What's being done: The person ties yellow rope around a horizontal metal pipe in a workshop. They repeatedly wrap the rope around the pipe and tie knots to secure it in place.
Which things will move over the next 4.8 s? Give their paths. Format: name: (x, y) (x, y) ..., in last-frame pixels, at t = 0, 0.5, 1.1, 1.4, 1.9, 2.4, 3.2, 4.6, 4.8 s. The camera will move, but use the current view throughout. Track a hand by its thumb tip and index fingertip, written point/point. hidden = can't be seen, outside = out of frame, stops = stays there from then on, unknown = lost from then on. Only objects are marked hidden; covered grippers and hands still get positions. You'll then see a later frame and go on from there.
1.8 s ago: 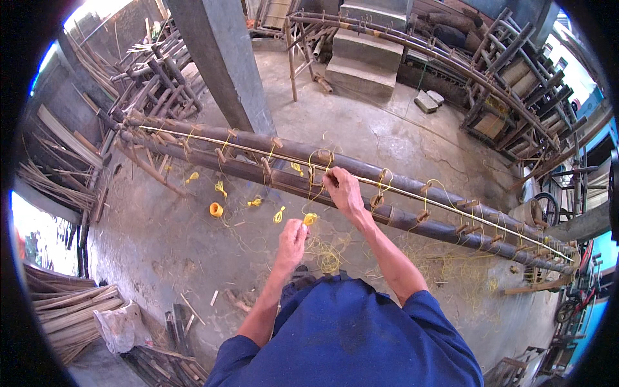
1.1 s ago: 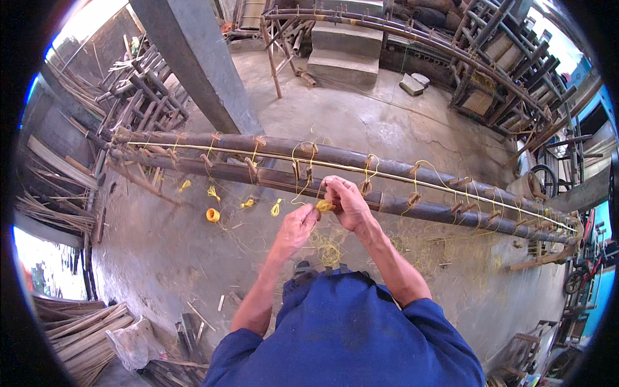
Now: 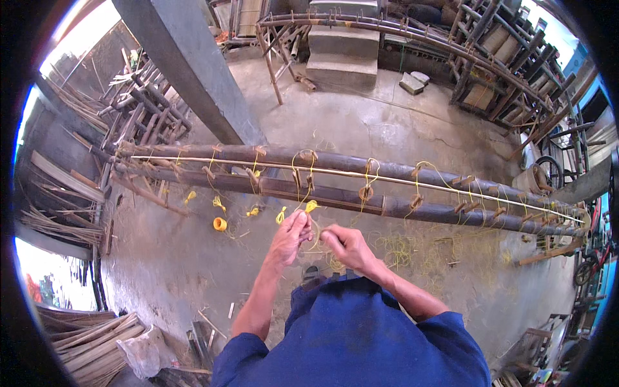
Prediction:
yellow twine bundle: (310, 207) (316, 207) (314, 216) (309, 220) hidden hidden (329, 213) stops
yellow twine bundle: (334, 263) (334, 263) (334, 263) (334, 263) (334, 263) (327, 253) (333, 257) (372, 261) (352, 221)
left hand: (314, 226)/(319, 233) (309, 214)/(315, 221) (306, 223)/(310, 236) (303, 228)/(309, 235) (320, 265)/(317, 266) (321, 269)/(321, 269) (337, 276)/(335, 274) (387, 266)/(379, 279) (374, 206)/(391, 206)
right hand: (326, 235)/(330, 241) (324, 230)/(318, 232) (322, 231)/(323, 240) (316, 240)/(314, 238) (295, 192)/(296, 186) (347, 148)/(340, 145) (352, 135)/(350, 127) (420, 223)/(406, 237) (388, 240)/(380, 254)

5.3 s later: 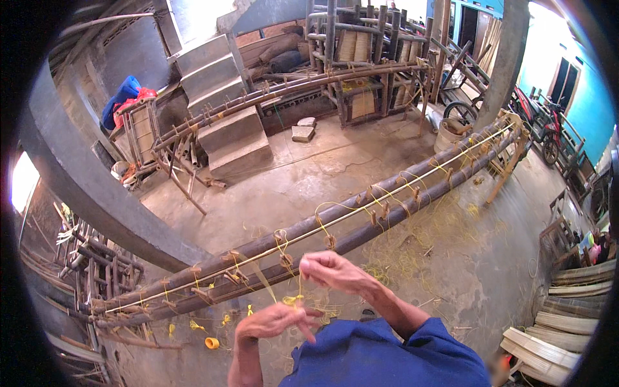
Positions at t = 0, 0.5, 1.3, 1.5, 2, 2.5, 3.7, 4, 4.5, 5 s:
yellow twine bundle: (291, 301) (254, 294) (261, 282) (251, 289) (273, 296) (248, 297) (269, 292) (284, 289) (277, 298) (293, 272)
left hand: (291, 302)/(304, 295) (262, 283)/(279, 270) (272, 287)/(287, 276) (249, 273)/(260, 249) (277, 295)/(287, 278) (259, 290)/(273, 266) (285, 293)/(295, 297) (289, 294)/(302, 302) (285, 301)/(300, 314) (299, 274)/(288, 253)
right hand: (302, 270)/(306, 285) (293, 288)/(301, 299) (294, 274)/(299, 288) (290, 282)/(295, 293) (290, 277)/(298, 288) (291, 277)/(298, 289) (294, 296)/(283, 287) (301, 293)/(281, 279) (291, 295)/(287, 292) (307, 270)/(308, 267)

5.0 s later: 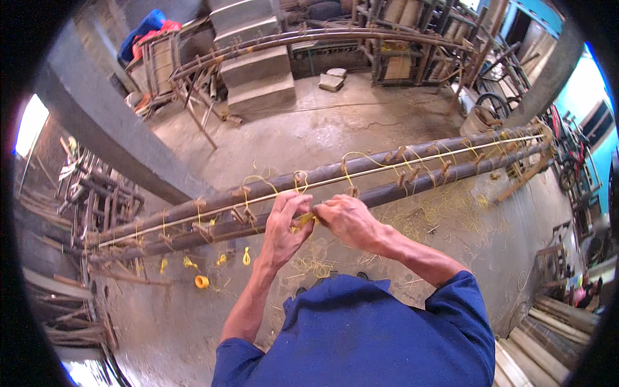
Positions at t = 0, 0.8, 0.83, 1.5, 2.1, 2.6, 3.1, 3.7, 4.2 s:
yellow twine bundle: (304, 221) (311, 223) (310, 224) (304, 247) (304, 249) (263, 220) (269, 220) (266, 227) hidden
left hand: (315, 223)/(307, 197) (310, 236)/(313, 232) (310, 237)/(313, 233) (303, 258)/(302, 256) (301, 257)/(302, 260) (262, 229)/(273, 234) (274, 234)/(281, 240) (274, 246)/(281, 254) (277, 255)/(280, 263)
right hand: (324, 220)/(325, 217) (306, 229)/(302, 209) (304, 228)/(302, 210) (273, 221)/(276, 219) (248, 204)/(249, 201) (283, 217)/(285, 217) (293, 234)/(296, 243) (290, 251)/(292, 255) (283, 263)/(285, 260)

